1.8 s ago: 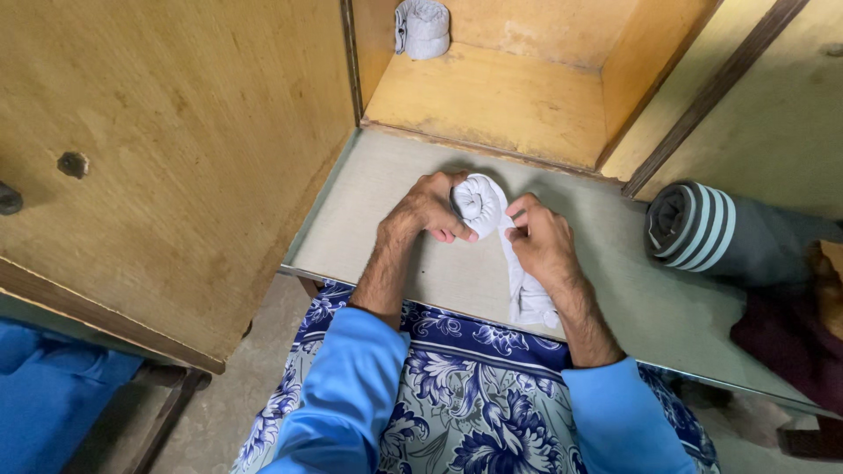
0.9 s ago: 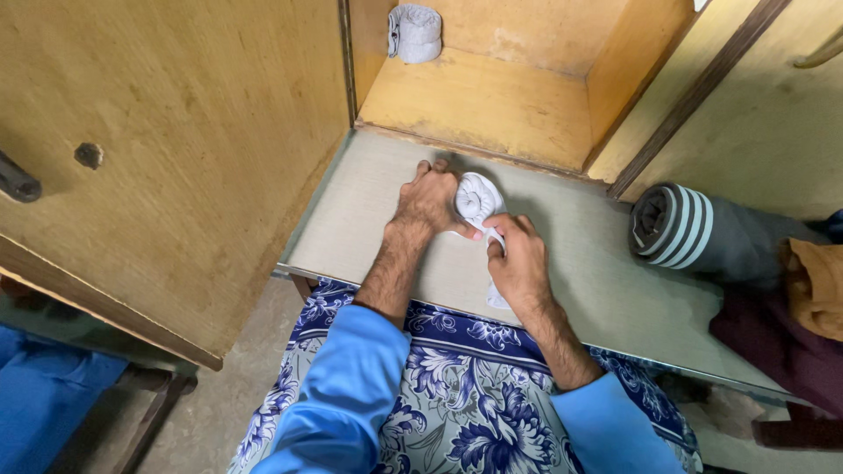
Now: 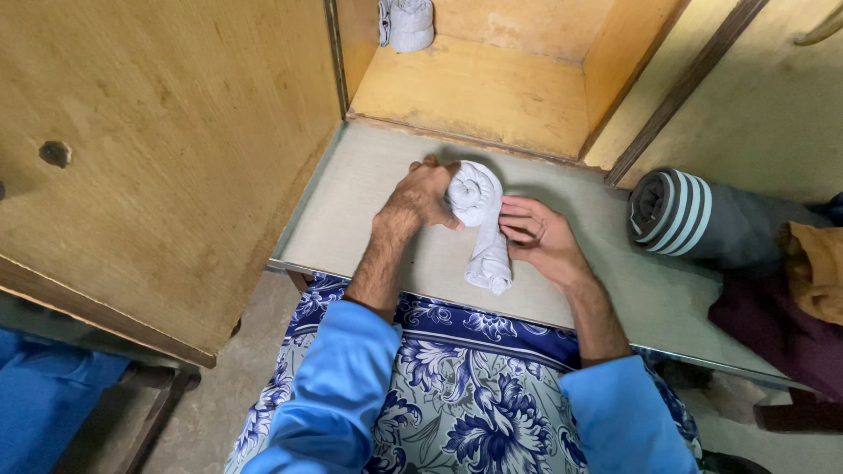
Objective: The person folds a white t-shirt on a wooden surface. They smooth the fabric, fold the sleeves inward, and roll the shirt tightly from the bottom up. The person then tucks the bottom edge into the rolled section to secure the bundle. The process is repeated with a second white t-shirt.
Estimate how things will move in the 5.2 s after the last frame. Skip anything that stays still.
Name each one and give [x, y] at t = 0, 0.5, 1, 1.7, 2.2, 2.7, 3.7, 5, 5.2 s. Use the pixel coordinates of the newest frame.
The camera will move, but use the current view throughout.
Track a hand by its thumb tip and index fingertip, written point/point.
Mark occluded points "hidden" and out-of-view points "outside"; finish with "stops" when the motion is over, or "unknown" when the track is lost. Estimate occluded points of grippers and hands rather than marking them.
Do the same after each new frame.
white Nike t-shirt: [478, 204] [478, 203] [475, 197] [470, 199] [459, 192] [478, 191] stops
left hand: [451, 234]/[455, 167] [463, 220]/[463, 171] [466, 248]/[458, 219] [454, 221]/[442, 205] [450, 211]/[444, 202] [450, 222]/[457, 205] [457, 223]/[461, 211] [456, 221]/[453, 210] [454, 220]/[468, 175]
right hand: [506, 253]/[500, 202] [478, 239]/[492, 197] [480, 233]/[495, 215] [464, 241]/[487, 211] [459, 228]/[458, 195] [496, 230]/[469, 204] [481, 227]/[469, 206] [480, 226]/[474, 201] [479, 226]/[476, 197]

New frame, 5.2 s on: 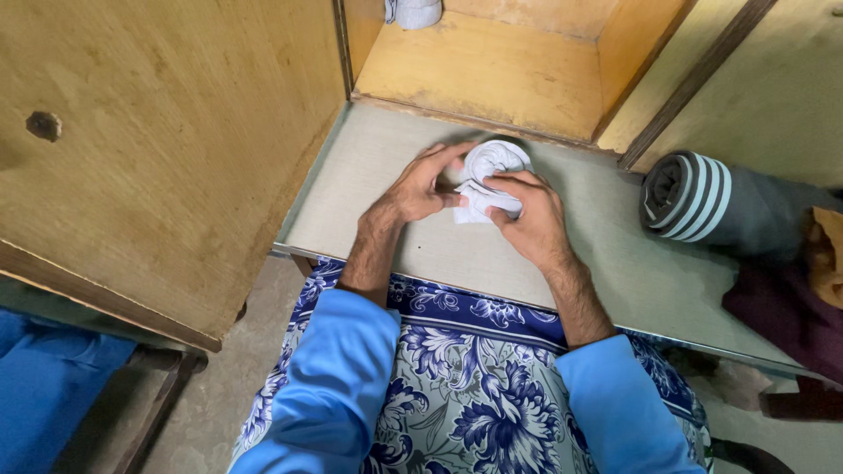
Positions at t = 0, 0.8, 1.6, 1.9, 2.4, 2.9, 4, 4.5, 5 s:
white Nike t-shirt: [489, 176] [494, 181] [492, 180] [497, 183] [517, 195] [530, 189] [497, 153] [472, 170] [502, 159]
left hand: [462, 205]/[477, 158] [466, 205]/[480, 159] [470, 208]/[485, 159] [497, 167]/[497, 159] [503, 210]/[489, 173] [479, 216]/[477, 204] [371, 190]/[417, 150] [375, 173]/[387, 144] [386, 139]/[382, 130]
right hand: [488, 211]/[486, 181] [668, 191]/[614, 249] [474, 207]/[508, 172] [480, 211]/[509, 168] [549, 232]/[541, 217] [604, 230]/[598, 227] [522, 218]/[530, 189] [567, 211]/[570, 207] [622, 186]/[623, 180]

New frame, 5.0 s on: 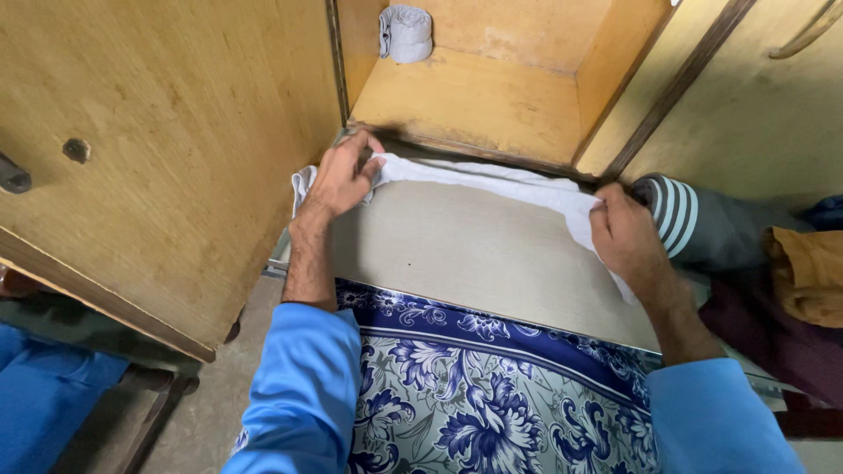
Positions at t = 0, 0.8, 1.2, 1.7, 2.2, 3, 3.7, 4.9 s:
white Nike t-shirt: [487, 180] [501, 248] [559, 133] [633, 56] [726, 23] [580, 316] [571, 245] [484, 322]
left hand: [380, 163]/[377, 154] [336, 203]/[342, 190] [329, 6]/outside outside outside [321, 415]/[310, 401] [332, 206]/[335, 185] [442, 203]/[422, 201]
right hand: [598, 204]/[599, 200] [669, 290]/[678, 274] [780, 156]/[805, 158] outside outside [770, 451]/[769, 447] outside/[836, 254] [524, 224]/[528, 211]

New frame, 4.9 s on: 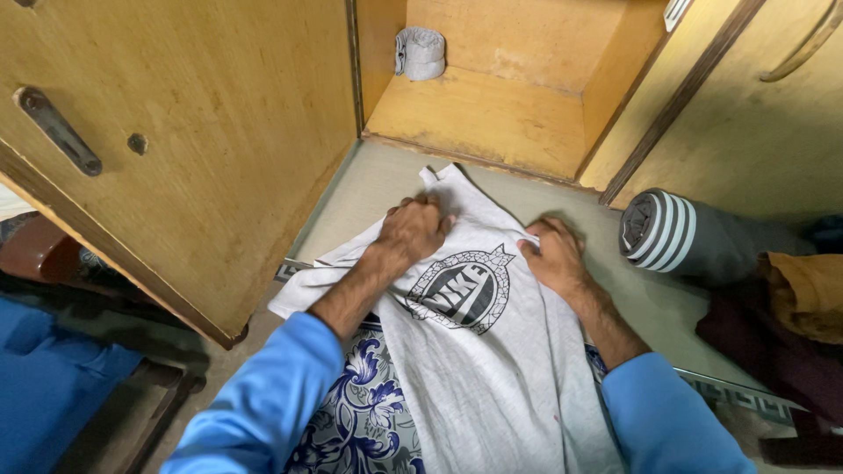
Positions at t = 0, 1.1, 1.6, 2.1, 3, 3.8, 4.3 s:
left hand: [443, 219]/[425, 216] [453, 161]/[452, 160] [485, 261]/[460, 209] [464, 299]/[447, 228] [510, 261]/[496, 216] [510, 260]/[495, 218] [511, 212]/[519, 200]
right hand: [522, 241]/[527, 229] [534, 199]/[526, 197] [553, 234]/[573, 212] [566, 227]/[575, 215] [569, 237]/[580, 232] [570, 251]/[579, 234] [567, 255]/[555, 226]

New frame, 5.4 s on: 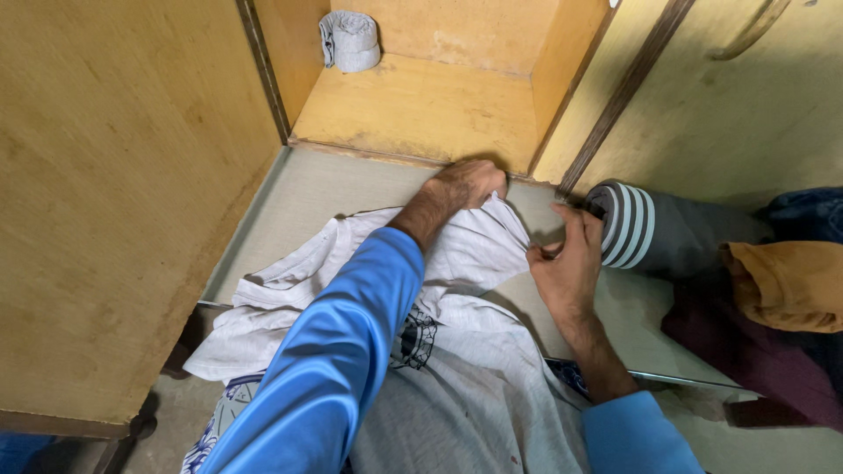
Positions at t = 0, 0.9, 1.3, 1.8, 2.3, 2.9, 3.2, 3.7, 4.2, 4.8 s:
left hand: [486, 197]/[500, 197] [483, 195]/[492, 196] [487, 186]/[492, 194] [484, 193]/[494, 190] [473, 190]/[481, 197] [466, 195]/[475, 194] [467, 193]/[479, 185] [456, 188]/[465, 185] [449, 199]/[463, 190] [446, 185]/[452, 187]
right hand: [535, 247]/[555, 204] [518, 259]/[518, 230] [521, 254]/[529, 228] [520, 263]/[517, 257] [509, 256]/[517, 242] [510, 261]/[509, 254] [511, 259]/[516, 234] [507, 259]/[515, 252] [515, 263]/[509, 246] [518, 263]/[507, 249]

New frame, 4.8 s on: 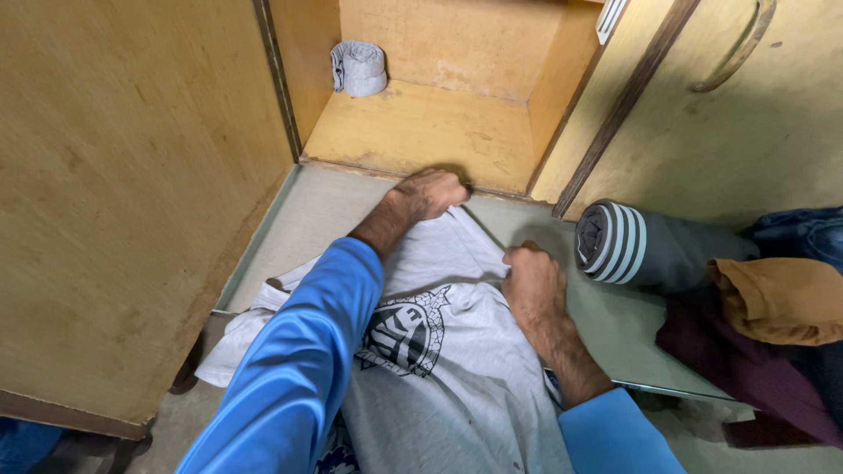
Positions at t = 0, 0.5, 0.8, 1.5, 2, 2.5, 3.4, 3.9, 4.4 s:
white Nike t-shirt: [445, 366] [446, 365] [443, 364] [446, 363] [446, 362] [444, 361] [442, 348] [431, 371] [452, 319]
left hand: [449, 201]/[454, 203] [446, 215]/[458, 209] [440, 203]/[454, 203] [444, 203]/[447, 207] [436, 197]/[456, 195] [428, 205]/[445, 197] [368, 194]/[371, 169] [315, 190]/[299, 178] [284, 184]/[280, 152]
right hand: [517, 273]/[507, 261] [512, 269]/[511, 256] [508, 265]/[511, 256] [507, 259]/[507, 245] [492, 261]/[504, 249] [490, 260]/[493, 252] [507, 280]/[517, 275] [564, 413]/[591, 400] [572, 257]/[586, 244]

